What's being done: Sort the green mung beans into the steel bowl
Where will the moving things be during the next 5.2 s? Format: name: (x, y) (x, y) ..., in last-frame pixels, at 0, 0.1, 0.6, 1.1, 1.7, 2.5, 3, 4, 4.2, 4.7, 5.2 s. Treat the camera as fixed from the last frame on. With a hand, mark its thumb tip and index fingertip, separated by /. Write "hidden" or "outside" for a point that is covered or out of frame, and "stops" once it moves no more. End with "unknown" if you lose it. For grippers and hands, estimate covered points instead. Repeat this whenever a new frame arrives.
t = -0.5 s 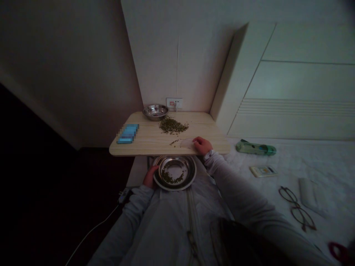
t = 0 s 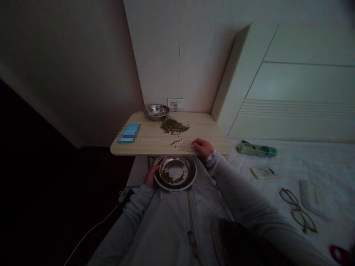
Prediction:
clear plastic scraper: (186, 144) (188, 143) (183, 142) (183, 143) (180, 145) (180, 140) (180, 140) (179, 142) stops
right hand: (196, 145)/(192, 145) (195, 143)/(191, 142) (191, 141)/(187, 140) (190, 142)/(186, 141) (188, 144)/(184, 143) (187, 138)/(184, 137) (188, 139)/(184, 139) (186, 140)/(183, 140) stops

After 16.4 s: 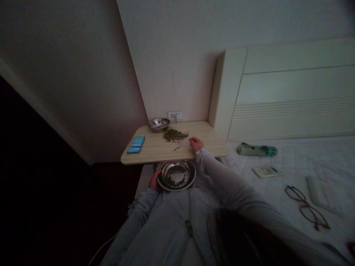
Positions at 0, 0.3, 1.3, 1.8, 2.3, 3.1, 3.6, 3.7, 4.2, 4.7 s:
clear plastic scraper: (185, 143) (183, 146) (181, 149) stops
right hand: (190, 141)/(188, 141) (188, 143)/(186, 143) (187, 145)/(185, 146) (186, 145)/(185, 147) (183, 150)/(183, 151) (187, 148)/(186, 148) stops

